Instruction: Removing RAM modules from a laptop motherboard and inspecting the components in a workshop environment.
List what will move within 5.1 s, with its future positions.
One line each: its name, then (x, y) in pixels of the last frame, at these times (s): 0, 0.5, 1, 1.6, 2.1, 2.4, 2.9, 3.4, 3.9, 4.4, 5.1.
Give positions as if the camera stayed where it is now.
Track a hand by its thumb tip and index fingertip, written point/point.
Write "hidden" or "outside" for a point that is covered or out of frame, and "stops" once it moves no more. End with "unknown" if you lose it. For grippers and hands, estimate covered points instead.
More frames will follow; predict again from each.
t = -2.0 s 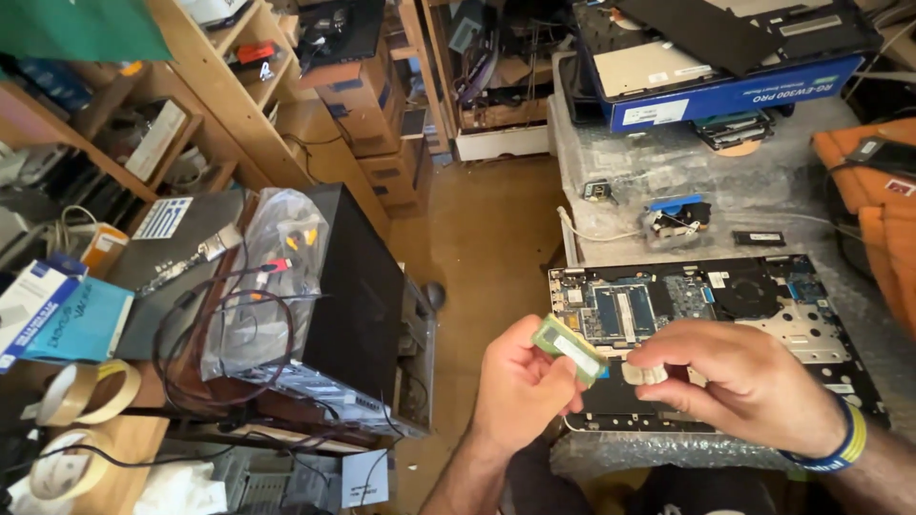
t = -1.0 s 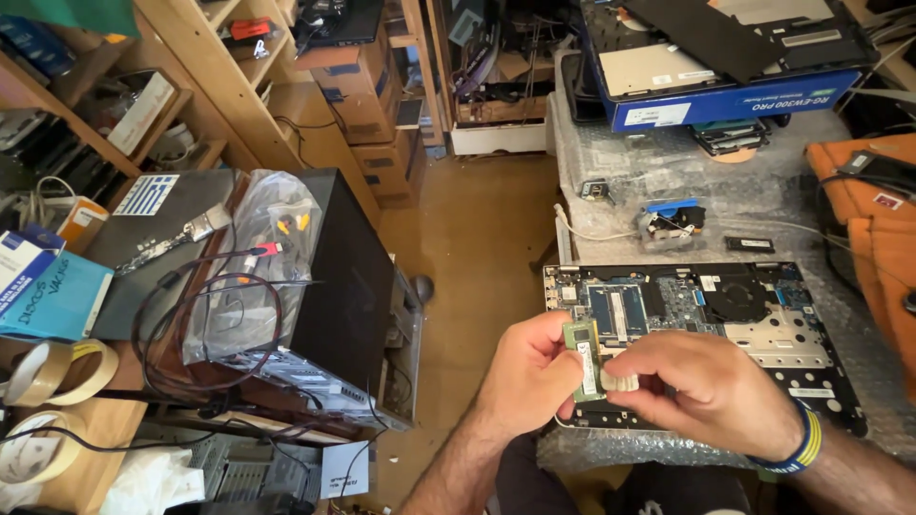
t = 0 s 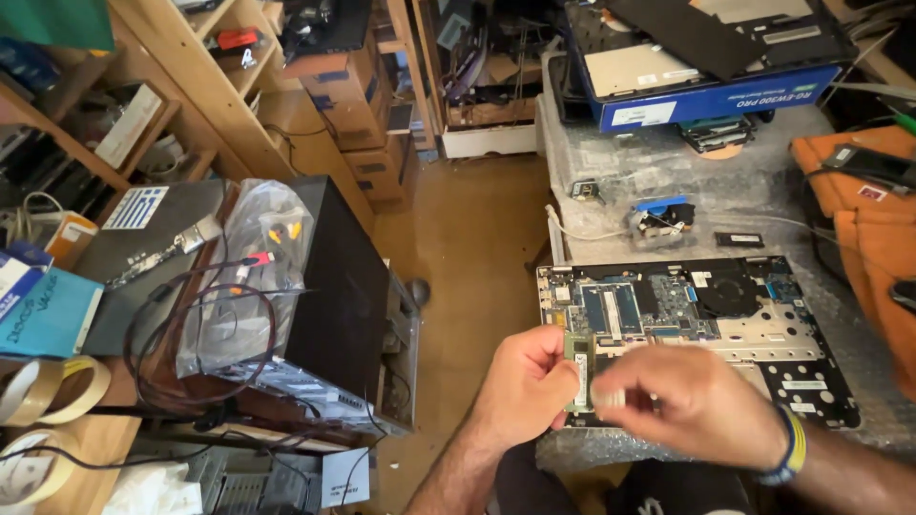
green RAM module: (581, 372) (585, 382) (583, 383) (586, 388) (581, 388) (579, 382) (590, 389) (589, 384) (584, 389) (635, 480) (600, 196)
small white eraser: (611, 398) (614, 356) (615, 401) (617, 358) (616, 413) (613, 424) (621, 348) (624, 407) (671, 445) (690, 434) (734, 435)
left hand: (570, 368)/(555, 382) (572, 379)/(566, 391) (573, 376)/(561, 394) (575, 381)/(572, 398) (575, 381)/(560, 397) (571, 377)/(560, 392) (578, 381)/(587, 392) (581, 376)/(566, 394) (573, 384)/(582, 395) (632, 500)/(609, 509) (595, 198)/(593, 206)
right hand: (595, 410)/(599, 400) (603, 372)/(607, 361) (605, 404)/(611, 409) (604, 372)/(612, 366) (608, 422)/(614, 420) (603, 434)/(612, 427) (611, 364)/(617, 344) (613, 417)/(622, 410) (655, 472)/(655, 443) (685, 454)/(681, 420) (740, 449)/(724, 421)

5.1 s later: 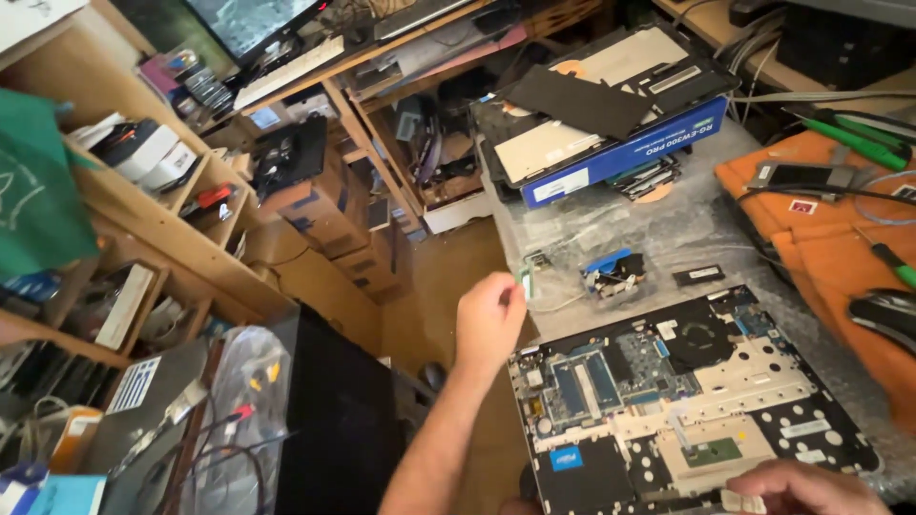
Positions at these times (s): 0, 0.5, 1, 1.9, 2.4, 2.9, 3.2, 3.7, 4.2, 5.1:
green RAM module: (525, 285) (547, 229) (542, 232) (530, 232) stops
black RAM module: (697, 275) (697, 275) (697, 275) hidden hidden (597, 352) (575, 437) (589, 483) (583, 493) (582, 495)
small white eraser: (743, 502) hidden hidden (795, 500) (815, 496) (787, 506) (736, 512) (641, 490) (615, 485) (616, 471)
left hand: (518, 290)/(519, 298) (531, 236)/(532, 243) (531, 241)/(531, 241) (703, 284)/(701, 285) (693, 268)/(694, 274) (593, 340)/(596, 348) (565, 432)/(555, 433) (576, 483)/(566, 475) (570, 497)/(568, 488) (571, 496)/(568, 496)

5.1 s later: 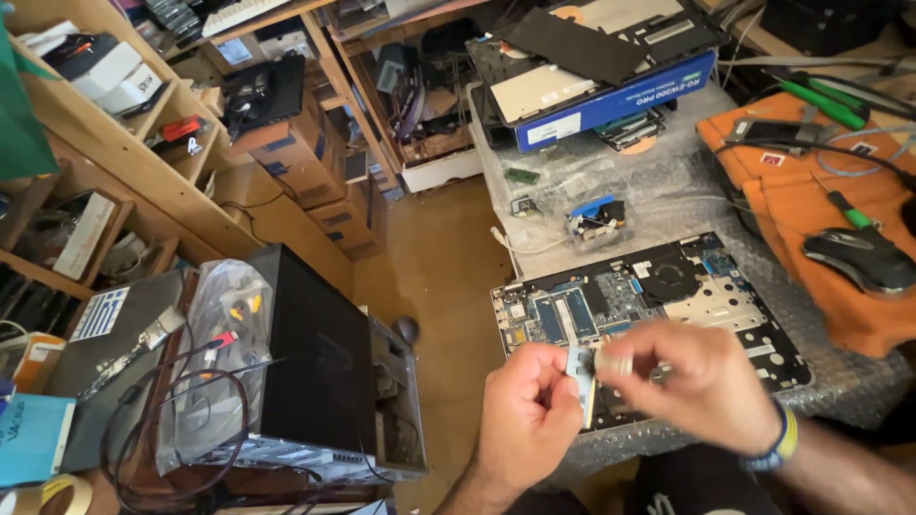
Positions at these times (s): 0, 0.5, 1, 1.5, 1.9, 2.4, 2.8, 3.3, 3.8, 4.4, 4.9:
small white eraser: (614, 362) (609, 401) (615, 369) (615, 376) (615, 361) (611, 405) (618, 368) (612, 391) (616, 360) (615, 384) (615, 382)
left hand: (572, 384)/(570, 384) (569, 380)/(569, 380) (572, 379)/(572, 382) (572, 380)/(572, 383) (571, 368)/(573, 369) stops
right hand: (600, 387)/(609, 371) (597, 404)/(604, 393) (599, 384)/(604, 364) (602, 387)/(607, 380) (603, 379)/(607, 368) (599, 410)/(606, 398) (606, 385)/(611, 381) (597, 393)/(609, 388) (601, 385)/(610, 378) stops

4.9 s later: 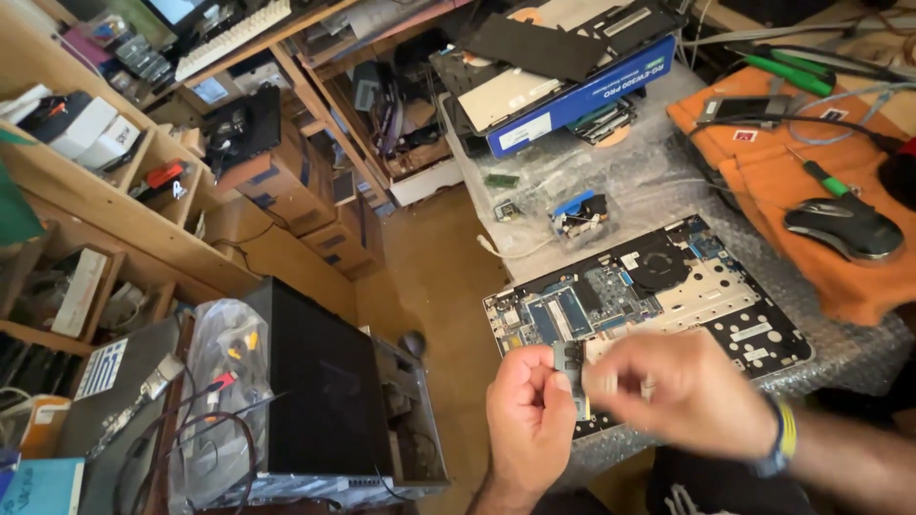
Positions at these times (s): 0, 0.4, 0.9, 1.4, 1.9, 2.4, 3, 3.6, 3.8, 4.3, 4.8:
black RAM module: (572, 378) (568, 385) (572, 383) (567, 384) (548, 373) (536, 393) (519, 420) (516, 401) (518, 397) (518, 400) (542, 413)
small white eraser: (601, 382) (596, 412) (596, 353) (595, 411) (627, 449) (664, 408) (661, 411) (654, 418) (646, 452) (609, 465) (591, 443)
left hand: (559, 375)/(561, 376) (552, 376)/(555, 376) (556, 379)/(559, 380) (552, 377)/(556, 377) (534, 370)/(536, 365) (522, 474)/(544, 472) (506, 423)/(504, 435) (505, 398)/(495, 426) (508, 396)/(499, 428) (508, 411)/(513, 434) (532, 423)/(537, 435)
right hand: (592, 391)/(594, 382) (588, 409)/(592, 415) (587, 373)/(588, 364) (586, 407)/(589, 410) (616, 472)/(615, 445) (666, 434)/(650, 393) (663, 434)/(649, 402) (657, 444)/(643, 420) (649, 473)/(634, 449) (617, 483)/(600, 453) (592, 464)/(582, 433)

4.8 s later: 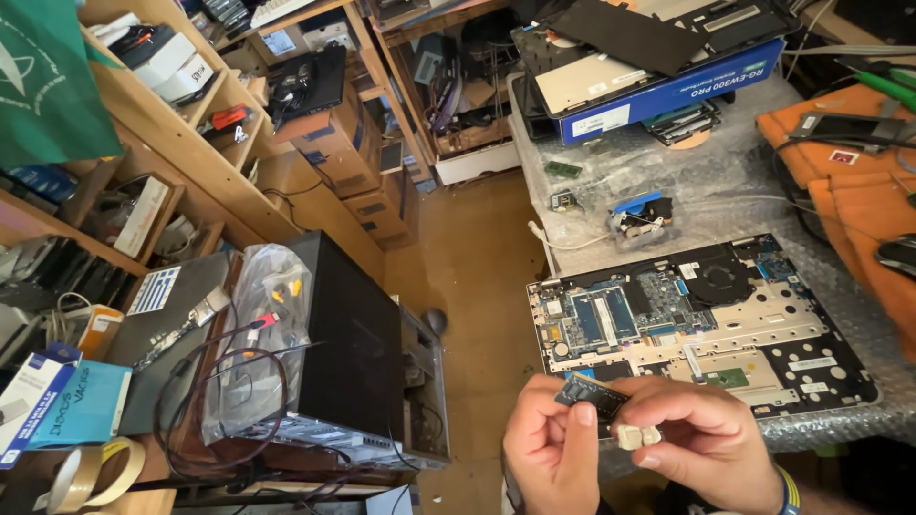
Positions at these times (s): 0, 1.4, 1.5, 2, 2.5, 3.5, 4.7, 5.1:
black RAM module: (593, 398) (591, 419) (595, 421) (593, 415) (592, 409) (590, 393) stops
small white eraser: (638, 436) (624, 415) (621, 415) (620, 391) (619, 393) (617, 394) (623, 371) (622, 368)
left hand: (585, 405)/(585, 418) (581, 421)/(557, 441) (585, 424)/(561, 442) (583, 417)/(564, 438) (586, 410)/(565, 431) (582, 391)/(566, 414) stops
right hand: (636, 457)/(631, 425) (617, 439)/(619, 402) (611, 436)/(616, 403) (611, 414)/(614, 386) (610, 414)/(609, 387) (605, 411)/(605, 389) (610, 397)/(615, 388) (610, 388)/(610, 367)

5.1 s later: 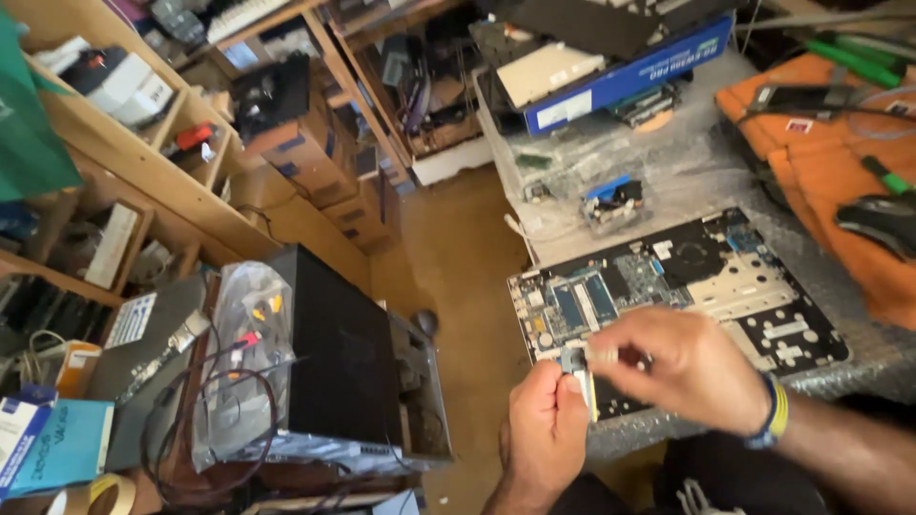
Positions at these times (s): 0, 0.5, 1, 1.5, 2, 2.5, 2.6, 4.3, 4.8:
black RAM module: (580, 383) (580, 383) (586, 383) (583, 378) (582, 376) (580, 377) (585, 371) (550, 438) (506, 393)
small white eraser: (603, 353) (609, 412) (610, 350) (613, 406) (605, 364) (607, 380) (608, 341) (672, 336) (608, 200)
left hand: (570, 379)/(556, 404) (570, 379)/(559, 404) (577, 378)/(565, 403) (575, 376)/(561, 402) (569, 370)/(559, 400) (571, 372)/(563, 398) (573, 373)/(565, 397) (536, 442)/(547, 428) (497, 390)/(496, 422)
right hand: (592, 374)/(591, 353) (598, 416)/(596, 398) (601, 372)/(602, 353) (600, 404)/(602, 394) (594, 380)/(594, 370) (599, 384)/(599, 370) (599, 367)/(602, 358) (669, 349)/(662, 330) (604, 202)/(608, 196)

